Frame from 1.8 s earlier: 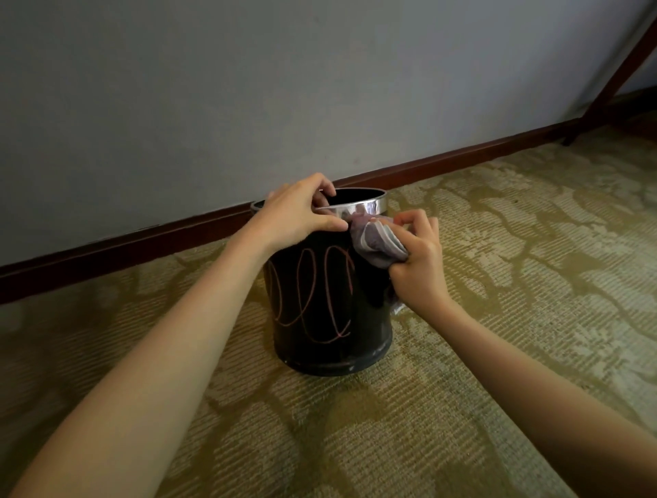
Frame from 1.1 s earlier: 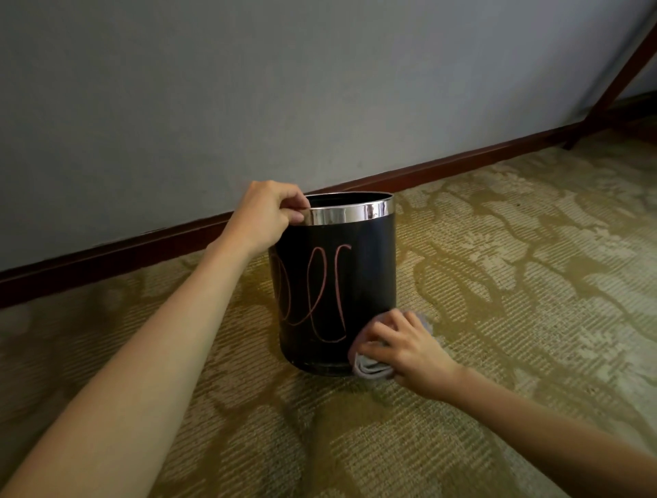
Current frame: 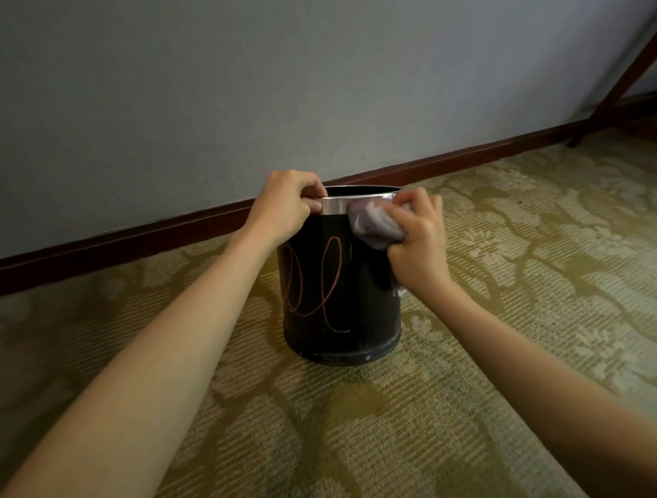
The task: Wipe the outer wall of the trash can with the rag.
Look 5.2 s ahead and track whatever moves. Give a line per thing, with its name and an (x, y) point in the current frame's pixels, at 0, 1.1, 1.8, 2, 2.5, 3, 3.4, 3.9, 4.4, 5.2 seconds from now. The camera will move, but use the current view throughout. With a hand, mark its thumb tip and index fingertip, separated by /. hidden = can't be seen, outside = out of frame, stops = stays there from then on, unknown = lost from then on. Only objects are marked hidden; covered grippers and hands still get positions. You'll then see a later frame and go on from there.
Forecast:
black trash can with silver rim: (340, 276) (344, 272) (348, 266) (345, 263) (343, 264) (352, 272) (341, 288) (326, 277) stops
gray-purple rag: (377, 226) (398, 333) (399, 335) (387, 289) (391, 308) (393, 324) (394, 320) (362, 268) (374, 230) (375, 341)
left hand: (316, 205)/(326, 200) (328, 208)/(334, 201) (347, 203)/(348, 197) (346, 200)/(348, 194) (340, 200)/(341, 193) (301, 220)/(318, 228) (331, 219)/(337, 231) (323, 201)/(331, 199) (325, 198)/(332, 196) (300, 210)/(313, 206)
right hand: (395, 234)/(378, 204) (386, 372)/(361, 350) (380, 369)/(359, 347) (399, 283)/(380, 262) (393, 332)/(361, 304) (402, 343)/(371, 317) (412, 326)/(385, 304) (375, 277)/(351, 253) (391, 236)/(372, 208) (380, 361)/(355, 335)

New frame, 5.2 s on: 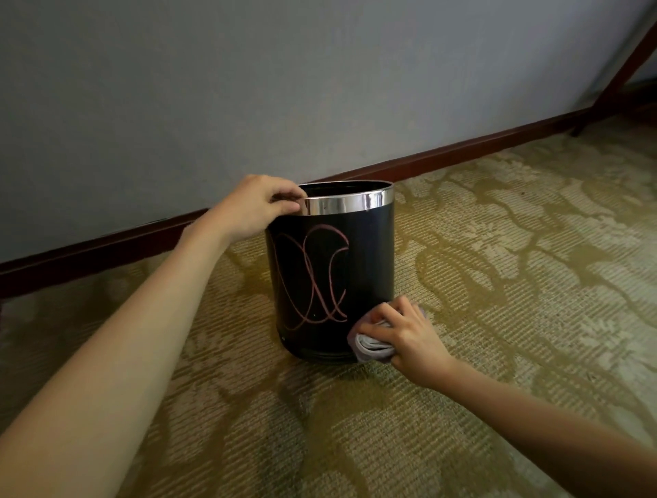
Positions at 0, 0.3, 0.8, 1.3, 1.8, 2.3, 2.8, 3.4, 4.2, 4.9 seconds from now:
black trash can with silver rim: (331, 271) (334, 270) (336, 269) (335, 265) (343, 266) (343, 268) (344, 270) (342, 268) (325, 272) (330, 272)
gray-purple rag: (377, 335) (386, 266) (370, 332) (379, 304) (373, 231) (377, 288) (391, 328) (375, 326) (364, 321) (371, 345)
left hand: (299, 206)/(311, 202) (302, 203)/(312, 196) (308, 198)/(315, 190) (314, 196)/(317, 187) (332, 198)/(335, 191) (333, 204)/(339, 199) (337, 209)/(341, 203) (302, 211)/(316, 212) (300, 208)/(306, 204) (317, 208)/(319, 204)
right hand: (383, 354)/(357, 330) (407, 268)/(382, 246) (383, 347)/(356, 326) (384, 327)/(358, 300) (378, 233)/(369, 211) (391, 289)/(370, 265) (366, 353)/(348, 341) (375, 342)/(348, 316) (376, 334)/(353, 309) (367, 368)/(342, 345)

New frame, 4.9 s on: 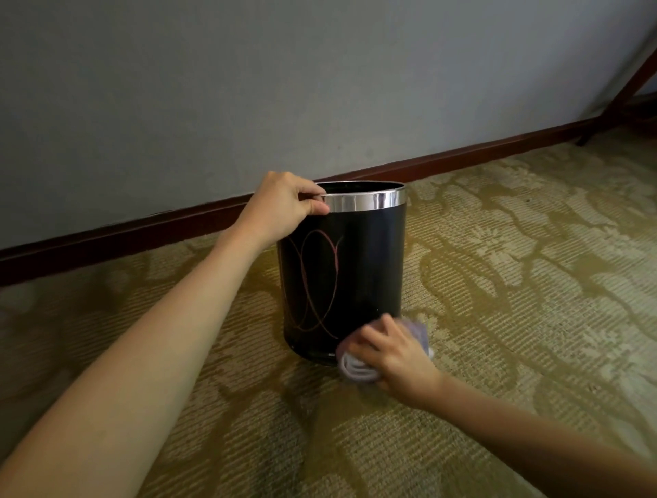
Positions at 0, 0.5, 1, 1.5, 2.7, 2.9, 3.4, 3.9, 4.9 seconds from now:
black trash can with silver rim: (341, 273) (349, 273) (351, 274) (354, 276) (351, 267) (363, 272) (366, 274) (364, 273) (343, 287)
gray-purple rag: (378, 349) (367, 264) (374, 348) (381, 266) (409, 319) (400, 315) (406, 344) (389, 272) (412, 228)
left hand: (331, 208)/(333, 204) (349, 206)/(347, 201) (337, 197)/(342, 184) (321, 205)/(334, 200) (322, 205)/(332, 196) (349, 213)/(361, 202) (354, 218)/(365, 209) (352, 214)/(361, 206) (346, 212)/(342, 226)
right hand: (373, 372)/(349, 348) (375, 270)/(366, 245) (369, 370)/(347, 341) (399, 266)/(377, 234) (400, 343)/(377, 334) (415, 318)/(386, 296) (379, 371)/(359, 357) (403, 282)/(381, 249) (428, 228)/(411, 204)

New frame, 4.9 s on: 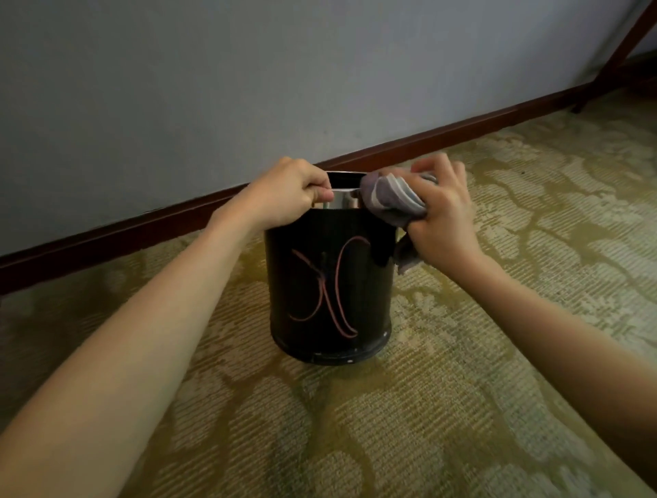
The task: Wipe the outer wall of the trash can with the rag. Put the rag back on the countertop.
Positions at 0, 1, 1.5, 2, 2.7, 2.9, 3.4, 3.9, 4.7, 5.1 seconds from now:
black trash can with silver rim: (331, 268) (321, 255) (322, 253) (326, 251) (335, 251) (333, 250) (326, 247) (334, 249) (375, 285) (390, 301)
gray-purple rag: (395, 203) (368, 310) (348, 235) (382, 313) (359, 245) (380, 317) (347, 219) (388, 331) (472, 276) (475, 271)
left hand: (330, 193)/(325, 206) (319, 168)/(323, 176) (326, 169)/(326, 176) (310, 160)/(310, 153) (301, 172)/(307, 187) (292, 172)/(300, 189) (278, 170)/(288, 187) (279, 178)/(294, 191) (350, 259)/(354, 263) (381, 306)/(379, 286)
right hand: (412, 203)/(393, 180) (354, 324)/(334, 310) (358, 241)/(339, 209) (371, 335)/(343, 318) (364, 258)/(342, 225) (352, 344)/(332, 322) (350, 224)/(340, 193) (375, 350)/(357, 329) (469, 262)/(475, 243) (464, 245)/(467, 236)

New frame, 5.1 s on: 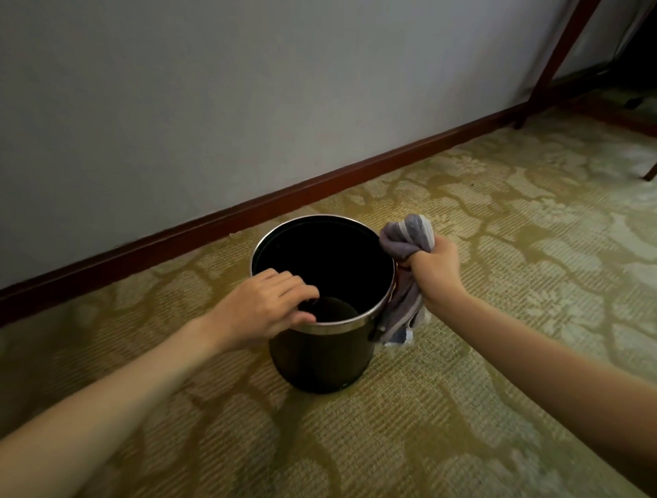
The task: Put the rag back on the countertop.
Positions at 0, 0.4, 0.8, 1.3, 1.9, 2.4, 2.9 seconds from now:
black trash can with silver rim: (323, 306) (317, 262) (317, 262) (317, 262) hidden hidden hidden
gray-purple rag: (406, 275) (419, 133) hidden hidden hidden hidden hidden
left hand: (315, 311)/(317, 294) (318, 157)/(330, 167) unknown
right hand: (394, 253)/(396, 246) (391, 105)/(406, 92) unknown

